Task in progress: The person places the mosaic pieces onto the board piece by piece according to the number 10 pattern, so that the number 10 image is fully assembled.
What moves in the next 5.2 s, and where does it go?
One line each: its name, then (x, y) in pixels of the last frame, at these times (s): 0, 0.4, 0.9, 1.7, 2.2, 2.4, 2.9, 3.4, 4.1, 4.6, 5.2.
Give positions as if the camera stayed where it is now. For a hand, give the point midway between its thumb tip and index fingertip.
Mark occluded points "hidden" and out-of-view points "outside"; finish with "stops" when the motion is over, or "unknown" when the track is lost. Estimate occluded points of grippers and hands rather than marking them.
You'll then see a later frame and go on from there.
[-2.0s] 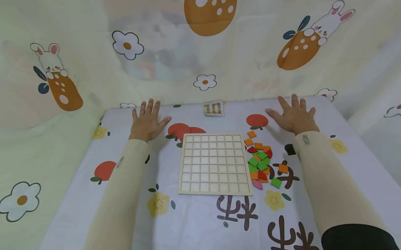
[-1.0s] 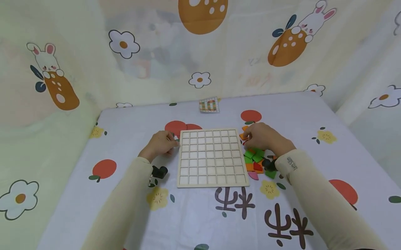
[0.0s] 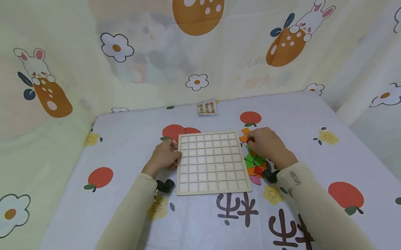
red quarter-circle tile: (242, 141) (238, 138) (228, 139) (225, 141) (224, 142) stops
orange square tile: (243, 139) (243, 139) (243, 139) (243, 139) (243, 139) (243, 139) (243, 139) (243, 139) (242, 140) (242, 137) (232, 139)
right hand: (254, 142) (243, 137) (235, 138) (232, 139) (231, 140) (231, 140) (231, 141) (250, 130) (248, 140) (246, 134) (238, 135)

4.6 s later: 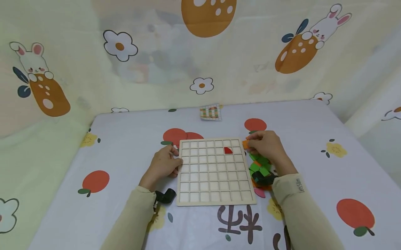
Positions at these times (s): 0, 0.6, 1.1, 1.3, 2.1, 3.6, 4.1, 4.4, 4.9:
orange square tile: (246, 144) (236, 146) (231, 148) (228, 149) (221, 151) stops
right hand: (251, 141) (243, 142) (238, 144) (235, 145) (227, 146) (242, 143) (268, 150) (274, 157) (271, 155)

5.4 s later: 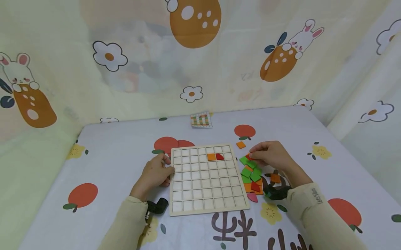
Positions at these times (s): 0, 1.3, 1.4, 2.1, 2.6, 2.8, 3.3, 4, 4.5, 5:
red quarter-circle tile: (249, 157) (218, 153) (216, 152) (206, 153) (204, 156) stops
right hand: (254, 153) (224, 149) (222, 148) (213, 148) (212, 152) (211, 152) (210, 152) (209, 153) (228, 147) (246, 162)

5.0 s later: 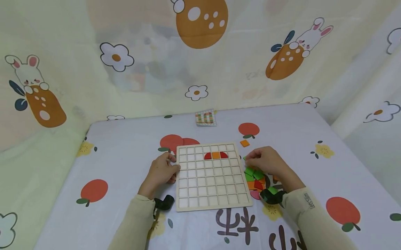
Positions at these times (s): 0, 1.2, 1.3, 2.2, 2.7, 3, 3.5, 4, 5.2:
green square tile: hidden (248, 166) (244, 165) (229, 160) (227, 161) stops
right hand: (250, 161) (252, 162) (250, 160) (237, 155) (233, 156) (232, 156) (233, 157) (233, 157) (250, 157)

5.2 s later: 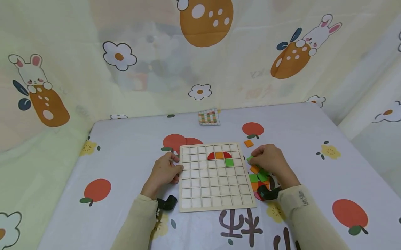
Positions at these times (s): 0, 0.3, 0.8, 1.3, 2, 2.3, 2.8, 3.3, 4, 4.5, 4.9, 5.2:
green square tile: (250, 159) (248, 159) (248, 160) (249, 162) (231, 160) (225, 161) (217, 162) (214, 162) stops
right hand: (254, 158) (253, 159) (252, 160) (253, 158) (238, 154) (232, 156) (224, 157) (221, 158) (220, 159) (221, 158) (242, 147) (252, 142)

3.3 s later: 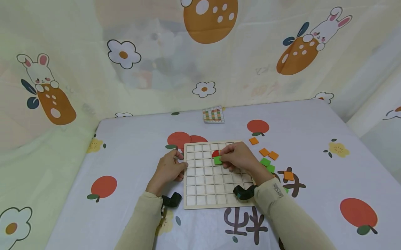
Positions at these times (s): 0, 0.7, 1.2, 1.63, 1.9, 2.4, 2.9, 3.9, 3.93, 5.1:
orange square tile: (254, 141) (254, 141) (254, 141) (254, 141) (254, 141) (251, 140) (249, 143) (244, 152) (243, 153) (236, 168)
right hand: (225, 156) (224, 157) (226, 156) (247, 145) (257, 140) (258, 141) (256, 142) (250, 148) (249, 149) (242, 163)

